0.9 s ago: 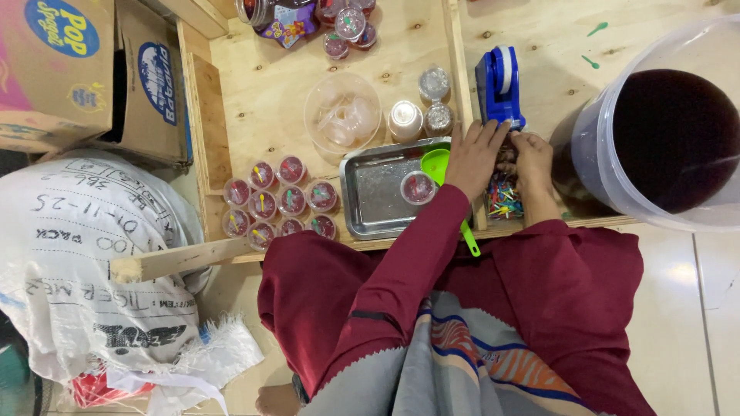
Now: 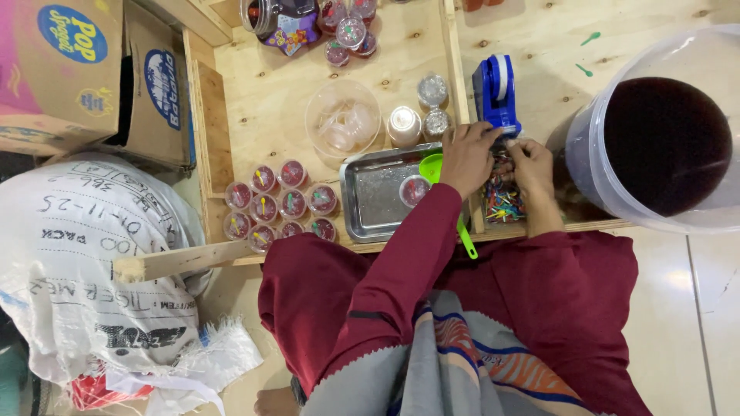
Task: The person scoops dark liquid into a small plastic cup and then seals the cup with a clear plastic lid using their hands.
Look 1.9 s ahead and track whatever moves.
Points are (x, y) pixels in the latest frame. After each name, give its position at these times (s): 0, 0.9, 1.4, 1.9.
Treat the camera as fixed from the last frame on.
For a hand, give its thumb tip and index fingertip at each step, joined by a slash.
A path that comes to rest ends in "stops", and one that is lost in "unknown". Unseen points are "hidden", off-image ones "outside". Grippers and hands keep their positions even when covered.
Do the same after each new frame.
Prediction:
strip of clear tape: (506, 138) (405, 190) (384, 201) (403, 194)
left hand: (489, 153)/(501, 131) (402, 193)/(400, 188) (380, 198)/(380, 193) (385, 192)/(381, 189)
right hand: (510, 141)/(507, 145) (414, 191)/(413, 188) (386, 202)/(391, 199) (418, 190)/(423, 189)

